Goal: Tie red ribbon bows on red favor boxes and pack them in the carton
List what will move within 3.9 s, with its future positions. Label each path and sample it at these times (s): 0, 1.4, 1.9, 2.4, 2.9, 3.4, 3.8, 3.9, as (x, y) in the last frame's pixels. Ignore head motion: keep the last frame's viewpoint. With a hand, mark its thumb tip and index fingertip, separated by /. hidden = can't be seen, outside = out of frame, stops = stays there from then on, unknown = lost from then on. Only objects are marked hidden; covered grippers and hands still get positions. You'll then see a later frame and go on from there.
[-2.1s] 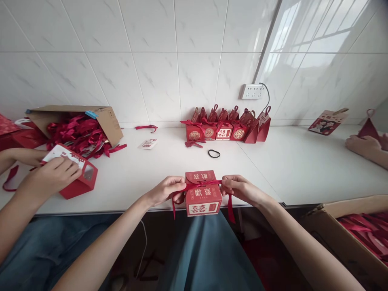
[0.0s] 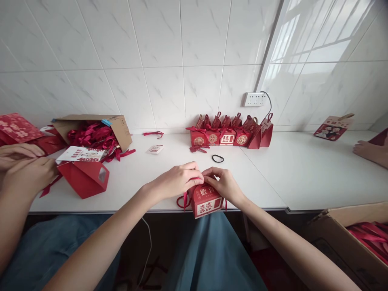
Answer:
left hand: (201, 180)/(202, 185) (203, 180)/(206, 183) (203, 175)/(205, 185) (198, 175)/(198, 182) (197, 181)/(197, 187) (196, 183)/(198, 188) (192, 182)/(190, 191) (193, 182)/(191, 191)
right hand: (203, 177)/(201, 178) (206, 177)/(210, 179) (209, 180)/(207, 179) (212, 180)/(207, 183) (217, 184)/(210, 185) (222, 184)/(214, 185) (223, 185)/(219, 183) (223, 182)/(225, 185)

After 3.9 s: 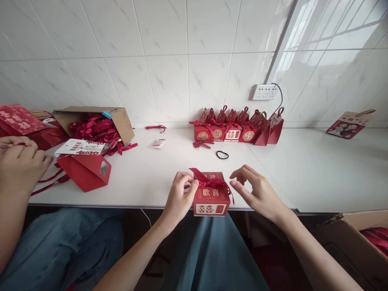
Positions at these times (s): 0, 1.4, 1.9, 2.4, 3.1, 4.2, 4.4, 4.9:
red favor box with gold characters: (211, 195) (208, 194) (208, 194) (209, 195) (203, 186) stops
red satin ribbon: (207, 182) (205, 182) (205, 182) (207, 184) (202, 174) stops
left hand: (197, 180)/(194, 189) (196, 181)/(190, 191) (195, 180)/(190, 191) (196, 181)/(190, 190) (185, 173)/(183, 172) (189, 177)/(186, 184) (201, 189)/(202, 190) (206, 228)/(213, 216)
right hand: (229, 181)/(231, 184) (220, 179)/(224, 191) (220, 178)/(227, 189) (225, 181)/(231, 191) (230, 177)/(228, 189) (219, 189)/(219, 203) (219, 189)/(220, 203) (208, 200)/(210, 211)

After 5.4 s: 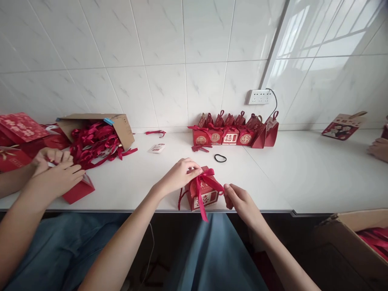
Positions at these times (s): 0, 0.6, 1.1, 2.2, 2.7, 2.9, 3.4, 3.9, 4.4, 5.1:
red favor box with gold characters: (203, 188) (203, 188) (203, 187) (203, 189) (203, 189) (203, 190) (201, 190) (194, 195) stops
red satin ribbon: (202, 176) (202, 177) (201, 176) (200, 176) (199, 176) (198, 177) (197, 179) (192, 184) (188, 187) (189, 186)
left hand: (202, 169)/(202, 173) (202, 174)/(199, 179) (200, 169)/(198, 176) (194, 173)/(192, 175) (194, 175)/(191, 170) (192, 175)/(190, 172) (191, 176)/(190, 177) (181, 178)/(179, 178) (178, 182)/(172, 196) (177, 184)/(176, 196)
right hand: (224, 183)/(226, 200) (219, 190)/(226, 203) (215, 200)/(216, 211) (208, 166)/(213, 176) (206, 167)/(211, 176) (206, 168)/(211, 177) (204, 170)/(210, 178) (201, 176)/(206, 185) (199, 178)/(206, 191) (204, 176)/(207, 186)

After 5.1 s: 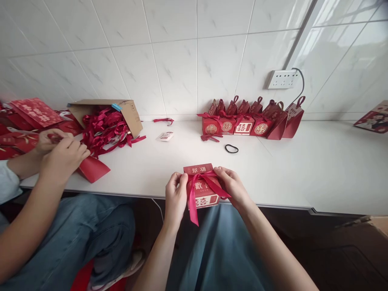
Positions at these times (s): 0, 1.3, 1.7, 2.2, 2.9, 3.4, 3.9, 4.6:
left hand: (187, 173)/(185, 186) (190, 171)/(187, 183) (190, 171)/(186, 183) (199, 181)/(190, 178) (196, 167)/(202, 170) (205, 176)/(204, 178) (203, 172)/(201, 171) (189, 169)/(183, 182)
right hand: (216, 166)/(217, 177) (196, 206)/(201, 217) (230, 217)/(234, 233) (215, 170)/(223, 183) (218, 187)/(234, 204) (215, 196)/(225, 214) (226, 184)/(228, 205) (215, 166)/(222, 180)

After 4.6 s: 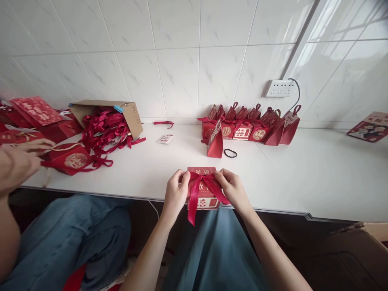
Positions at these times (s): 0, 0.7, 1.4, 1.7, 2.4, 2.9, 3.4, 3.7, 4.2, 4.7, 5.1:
red favor box with gold characters: (202, 188) (204, 188) (203, 190) (202, 190) (206, 189) (210, 187) (229, 182) (242, 178) (302, 165) (275, 169) (241, 173)
red satin ribbon: (201, 178) (201, 176) (202, 184) (201, 185) (206, 179) (209, 179) (229, 182) (260, 179) (376, 187) (328, 157) (241, 171)
left hand: (189, 172)/(183, 184) (189, 172)/(185, 184) (193, 173)/(189, 185) (194, 173)/(190, 185) (201, 187)/(193, 179) (200, 201)/(196, 175) (190, 181)/(193, 174) (203, 189)/(203, 170) (212, 184)/(213, 177) (209, 186)/(211, 185) (209, 187)/(212, 188)
right hand: (215, 170)/(221, 184) (217, 168)/(219, 180) (208, 185)/(203, 185) (204, 197)/(201, 199) (232, 192)/(232, 176) (217, 202)/(222, 163) (232, 203)/(260, 160) (252, 211)/(283, 156) (354, 189)/(322, 148) (315, 195)/(314, 144) (245, 195)/(277, 152)

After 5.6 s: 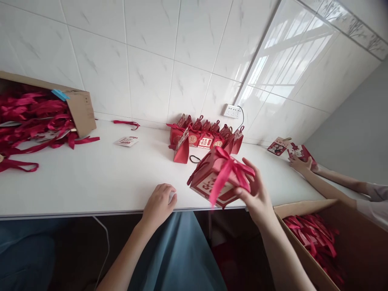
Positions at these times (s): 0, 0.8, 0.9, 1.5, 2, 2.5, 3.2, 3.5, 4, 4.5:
red favor box with gold characters: (218, 178) (279, 188) (280, 191) (302, 204) (280, 216) (179, 198) (165, 196) (164, 195) (165, 193) (162, 198)
red satin ribbon: (231, 162) (258, 167) (261, 167) (298, 190) (267, 201) (175, 192) (163, 185) (162, 184) (165, 183) (162, 189)
left hand: (175, 193)/(177, 195) (176, 193)/(175, 193) (176, 193)/(175, 192) (177, 193)/(175, 192) (195, 190)/(194, 187) (175, 198)/(174, 184) (159, 202)/(153, 202) (149, 193)/(144, 205) (142, 183)/(138, 199) (144, 175)/(139, 190)
right hand: (235, 186)/(240, 159) (311, 183)/(286, 184) (312, 186)/(289, 183) (301, 217)/(318, 190) (283, 234)/(285, 196) (187, 211)/(182, 180) (178, 190)/(182, 193) (179, 185)/(182, 190) (182, 180)/(183, 186) (225, 143)/(209, 142)

